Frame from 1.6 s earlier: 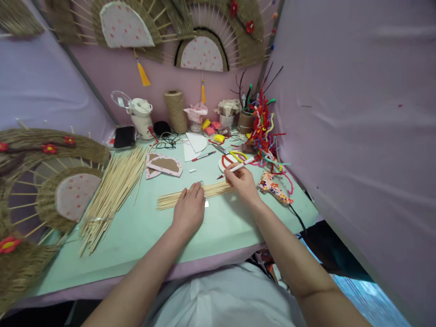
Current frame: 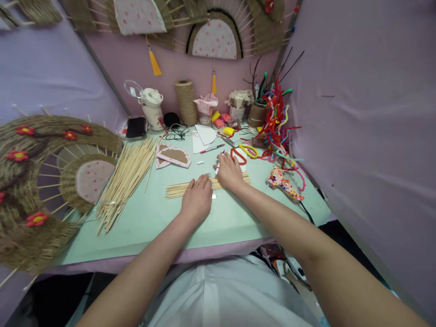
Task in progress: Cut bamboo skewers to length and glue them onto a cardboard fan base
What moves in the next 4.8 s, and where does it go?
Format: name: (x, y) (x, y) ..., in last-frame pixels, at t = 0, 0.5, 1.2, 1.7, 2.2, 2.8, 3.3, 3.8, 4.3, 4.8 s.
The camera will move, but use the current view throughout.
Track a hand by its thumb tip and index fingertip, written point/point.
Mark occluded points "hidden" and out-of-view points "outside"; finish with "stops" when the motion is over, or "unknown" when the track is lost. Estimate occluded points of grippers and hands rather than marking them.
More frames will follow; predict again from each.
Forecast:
white marker with red tip: (219, 164) (218, 165) (231, 166) (227, 173) (227, 173) (228, 180) (230, 193) (238, 189) stops
clear plastic ruler: (213, 188) (213, 188) (213, 188) (213, 188) (213, 188) (213, 188) (213, 188) (213, 188) (210, 185) (199, 214)
left hand: (210, 188)/(211, 182) (210, 188)/(212, 182) (210, 188)/(212, 182) (209, 188)/(212, 183) (209, 188)/(212, 182) (209, 188)/(212, 182) (210, 188)/(212, 182) (210, 188)/(212, 181) (207, 187)/(209, 178) (208, 225)/(201, 207)
right hand: (216, 164)/(217, 158) (216, 164)/(217, 158) (224, 163)/(218, 166) (223, 170)/(220, 175) (221, 171)/(219, 176) (220, 177)/(219, 184) (222, 189)/(221, 195) (231, 185)/(226, 183) stops

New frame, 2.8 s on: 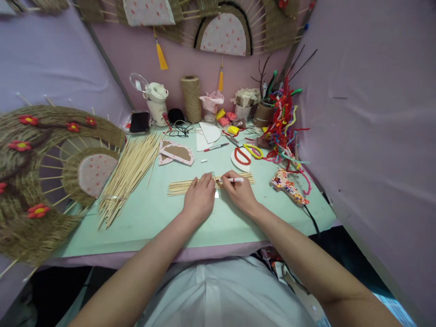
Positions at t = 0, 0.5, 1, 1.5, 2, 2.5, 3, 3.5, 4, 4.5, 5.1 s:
white marker with red tip: (232, 180) (234, 193) (242, 189) (241, 188) (241, 189) (241, 190) (241, 190) (241, 192) (240, 193) (254, 179) (239, 173)
small white marker cap: (204, 161) (204, 161) (204, 161) (204, 161) (204, 161) (204, 161) (204, 161) (204, 161) (202, 160) (218, 170) (219, 178)
clear plastic ruler: (215, 186) (215, 186) (215, 186) (212, 184) (201, 213) (200, 219) hidden hidden hidden hidden hidden
left hand: (212, 187)/(215, 181) (213, 187)/(215, 181) (213, 187)/(215, 180) (210, 186)/(213, 177) (210, 225)/(204, 206) (212, 235)/(207, 212) (189, 183)/(191, 178) (229, 105)/(228, 108) (203, 162)/(203, 159) (217, 169)/(218, 171) (219, 178)/(220, 179)
right hand: (224, 177)/(222, 183) (226, 189)/(224, 194) (235, 185)/(229, 183) (233, 184)/(229, 186) (233, 185)/(230, 186) (232, 186)/(229, 187) (233, 186)/(229, 187) (234, 189)/(228, 189) (232, 190)/(227, 191) (248, 169)/(239, 175) (235, 165)/(231, 177)

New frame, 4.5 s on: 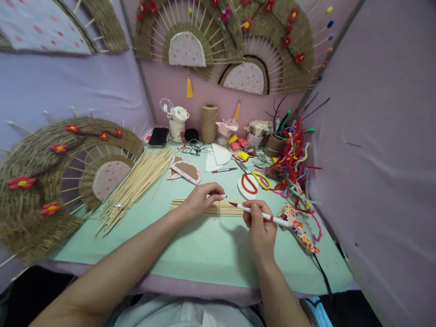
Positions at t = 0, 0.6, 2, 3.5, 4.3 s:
white marker with red tip: (260, 214) (245, 205) hidden hidden hidden
small white marker cap: (223, 196) (223, 205) hidden hidden hidden
left hand: (223, 195)/(223, 197) (224, 205)/(224, 207) (213, 190)/(215, 191) (200, 187)/(200, 188) (202, 196)/(204, 196)
right hand: (255, 203)/(245, 207) (242, 196)/(236, 206) (289, 121)/(288, 121) (192, 186)/(188, 184) (153, 245)/(166, 249)

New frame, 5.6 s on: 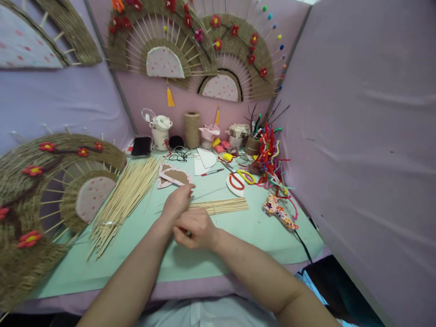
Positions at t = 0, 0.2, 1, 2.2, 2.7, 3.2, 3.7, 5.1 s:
thin red pen: (212, 172) (212, 172) (212, 172) (211, 173) (231, 151) (247, 140) (242, 140) hidden
single bamboo skewer: (192, 186) (189, 185) (185, 183) (182, 180) (183, 180) (186, 182) (186, 183) (190, 188)
left hand: (188, 194)/(194, 190) (185, 189)/(190, 187) (184, 183)/(186, 186) (178, 181)/(181, 183) (180, 182)/(183, 185) (183, 183)/(186, 187) (184, 184)/(187, 188) (187, 187)/(191, 191)
right hand: (174, 228)/(181, 236) (175, 226)/(182, 234) (177, 218)/(182, 226) (214, 171)/(215, 166) (231, 153)/(233, 150) (248, 138)/(250, 137) (245, 134)/(243, 136) (262, 145)/(263, 145)

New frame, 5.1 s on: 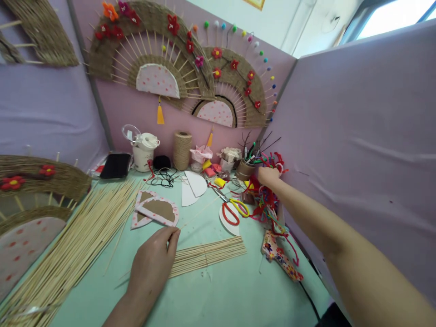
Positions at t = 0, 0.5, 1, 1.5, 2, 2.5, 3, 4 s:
single bamboo skewer: (179, 231) (181, 232) (183, 232) (183, 232) (181, 230) (193, 187) (248, 187) hidden
green and black pliers: (253, 156) (253, 156) (252, 155) (258, 150) (265, 145) (262, 162) (271, 172) hidden
left hand: (176, 231)/(179, 234) (177, 233)/(180, 235) (179, 234)/(182, 238) (179, 234)/(182, 237) (180, 232)/(181, 236) (201, 212)/(196, 217) (250, 166)/(253, 178) unknown
right hand: (256, 172)/(257, 173) (254, 152)/(256, 151) (258, 151)/(261, 150) (274, 143)/(271, 143) (289, 133)/(284, 138) (274, 141)/(271, 147) (271, 148)/(267, 154) (254, 192)/(252, 190)

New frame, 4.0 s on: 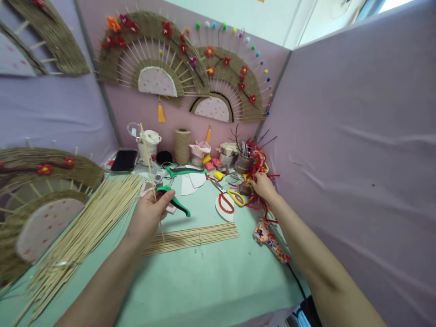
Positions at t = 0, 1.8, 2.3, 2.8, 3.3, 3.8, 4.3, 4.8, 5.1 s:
single bamboo skewer: hidden (137, 187) (149, 186) (167, 183) (155, 184) (163, 198) (160, 208) (172, 224) (187, 280)
green and black pliers: hidden (155, 195) (165, 198) (178, 198) (187, 203) (179, 219) (176, 223) (186, 249) (202, 312)
right hand: (248, 182)/(246, 181) (211, 155)/(211, 153) (168, 233)/(180, 180) (176, 219)/(195, 183) (183, 228)/(188, 194) (180, 245)/(175, 216) (182, 247)/(174, 227) (190, 284)/(182, 257) outside

